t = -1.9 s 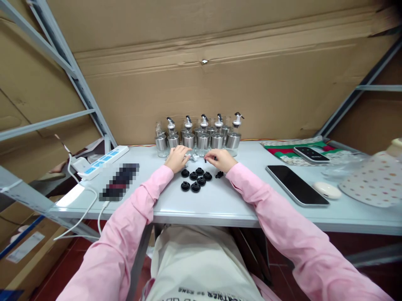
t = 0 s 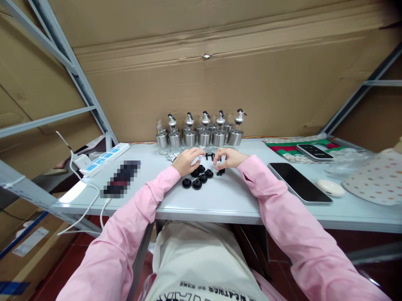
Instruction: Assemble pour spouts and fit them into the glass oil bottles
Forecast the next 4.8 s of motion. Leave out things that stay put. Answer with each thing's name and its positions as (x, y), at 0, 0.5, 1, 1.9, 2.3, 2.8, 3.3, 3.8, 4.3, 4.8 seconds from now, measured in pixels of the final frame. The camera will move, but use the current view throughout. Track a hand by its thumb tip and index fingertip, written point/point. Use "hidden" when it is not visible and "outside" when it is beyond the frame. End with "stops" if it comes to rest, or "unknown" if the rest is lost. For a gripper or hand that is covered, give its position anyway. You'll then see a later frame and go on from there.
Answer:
silver pour spout: (202, 156) (203, 156) (206, 152) (208, 152) (211, 154) (213, 151) (214, 149) (210, 151) stops
round black stopper: (201, 169) (201, 169) (201, 169) (201, 169) (201, 169) (201, 169) (202, 169) (203, 163) (204, 156) (204, 155)
left hand: (199, 161)/(205, 157) (200, 161)/(206, 157) (203, 163)/(208, 157) (205, 164)/(211, 158) (187, 151)/(195, 143) (192, 161)/(193, 159) (201, 168)/(201, 169) (200, 165)/(204, 164) (201, 158)/(204, 158) (201, 158)/(204, 159)
right hand: (214, 169)/(213, 164) (217, 175)/(216, 173) (211, 154)/(209, 152) (211, 147)/(207, 149) (211, 144)/(209, 149) (216, 141)/(213, 145) (216, 138)/(213, 143) (216, 141)/(215, 146) (215, 141)/(212, 146) (214, 141)/(212, 146)

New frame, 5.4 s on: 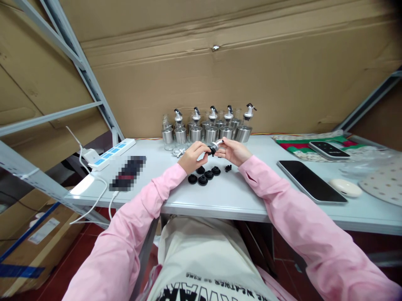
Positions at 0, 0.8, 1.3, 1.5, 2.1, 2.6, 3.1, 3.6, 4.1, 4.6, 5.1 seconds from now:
left hand: (206, 154)/(210, 153) (206, 154)/(213, 147) (206, 155)/(212, 145) (206, 159)/(213, 145) (206, 163)/(213, 152) (205, 161)/(211, 154) (204, 154)/(208, 147) (206, 155)/(204, 150) (205, 158)/(202, 158) (204, 158)/(200, 158) (208, 155)/(206, 147)
right hand: (220, 137)/(219, 143) (221, 137)/(220, 143) (219, 139)/(218, 145) (216, 142)/(216, 146) (214, 144)/(214, 147) (213, 145)/(212, 148) (213, 148)/(212, 144) (208, 157)/(209, 149) (208, 158)/(210, 152) (209, 159)/(210, 153) (209, 154)/(212, 149)

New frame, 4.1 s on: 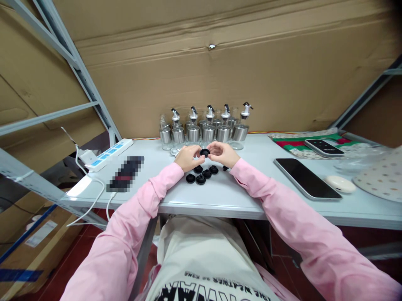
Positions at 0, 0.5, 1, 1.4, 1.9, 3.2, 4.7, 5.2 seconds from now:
silver pour spout: hidden hidden (205, 145) (201, 143) (198, 149) stops
round black stopper: (205, 152) (204, 153) (205, 148) (201, 148) (196, 152) stops
left hand: (203, 157)/(200, 157) (201, 157)/(198, 157) (205, 154)/(204, 146) (204, 154)/(204, 147) (197, 155)/(200, 151) (195, 156)/(201, 137) (196, 157)/(204, 139) (197, 158)/(204, 141)
right hand: (206, 158)/(207, 151) (207, 158)/(208, 153) (207, 153)/(210, 148) (213, 146)/(208, 146) (215, 155)/(211, 152) (214, 157)/(214, 157) (205, 149)/(212, 150) (204, 152)/(211, 151)

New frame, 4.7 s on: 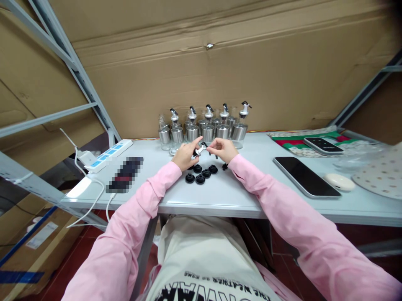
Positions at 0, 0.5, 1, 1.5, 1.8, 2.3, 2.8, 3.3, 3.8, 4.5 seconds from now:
silver pour spout: (200, 150) (199, 150) (200, 152) (203, 148) (206, 144) (216, 145) (224, 148) (231, 142) (225, 151) (223, 154)
round black stopper: (196, 154) (195, 154) (196, 155) (199, 153) (203, 148) (214, 150) (222, 152) (228, 150) (225, 158) (223, 161)
small black spout lever: (205, 145) (204, 145) (204, 145) (206, 142) (210, 138) (217, 139) (226, 142) hidden hidden hidden
steel-sleeved glass oil bottle: hidden hidden hidden hidden (164, 132) (161, 139) (207, 166) (221, 181) (222, 182) (220, 179)
left hand: (195, 157)/(203, 139) (196, 158)/(203, 141) (196, 158)/(204, 144) (200, 157)/(205, 141) (171, 137)/(162, 125) (167, 141)/(157, 132) (211, 172)/(200, 150) (228, 196)/(216, 169) (229, 195)/(216, 169) (227, 189)/(213, 165)
right hand: (205, 149)/(211, 149) (203, 152)/(210, 151) (207, 150)/(204, 149) (206, 147)/(204, 147) (208, 141)/(207, 143) (217, 138)/(216, 142) (220, 135)/(224, 138) (226, 115)/(223, 114) (215, 134)/(212, 137) (217, 125)/(210, 131)

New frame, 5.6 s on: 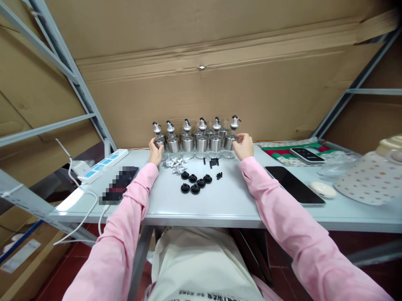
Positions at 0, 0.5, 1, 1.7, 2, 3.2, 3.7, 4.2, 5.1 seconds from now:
silver pour spout: hidden hidden hidden (182, 162) (186, 158) (203, 160) (203, 162) (200, 158) (204, 162)
left hand: (162, 146)/(155, 138) (161, 153)/(158, 141) (179, 155)/(178, 151) (180, 163)/(183, 164) (184, 160)/(183, 159) (190, 166)/(193, 156) (202, 172)/(204, 166) (197, 169)/(201, 162) (200, 171)/(202, 166)
right hand: (235, 143)/(235, 136) (232, 147)/(230, 136) (209, 165)/(208, 164) (206, 163)/(206, 165) (206, 161)/(205, 161) (204, 154)/(208, 157) (203, 156)/(206, 161) (225, 175)/(220, 172) (207, 155)/(206, 156)

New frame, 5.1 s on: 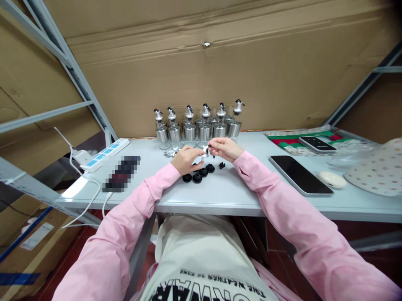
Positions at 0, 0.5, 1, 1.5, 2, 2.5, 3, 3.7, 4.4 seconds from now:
silver pour spout: (206, 150) (206, 150) (209, 145) (210, 145) (216, 140) (215, 141) (216, 140) (216, 140) (209, 148)
round black stopper: (187, 164) (187, 164) (187, 164) (187, 164) (187, 164) (187, 164) (187, 164) (187, 164) (191, 155)
left hand: (202, 161)/(204, 156) (205, 163)/(205, 157) (187, 148)/(191, 143) (185, 156)/(190, 155) (182, 150)/(185, 150) (184, 154)/(186, 153) (186, 155)/(186, 153) (190, 157)/(186, 158) (191, 148)/(189, 152)
right hand: (210, 143)/(209, 145) (207, 141)/(205, 150) (211, 133)/(207, 143) (214, 130)/(209, 141) (222, 127)/(216, 136) (219, 128)/(216, 137) (219, 128)/(217, 136) (220, 128)/(217, 136) (210, 137)/(208, 145)

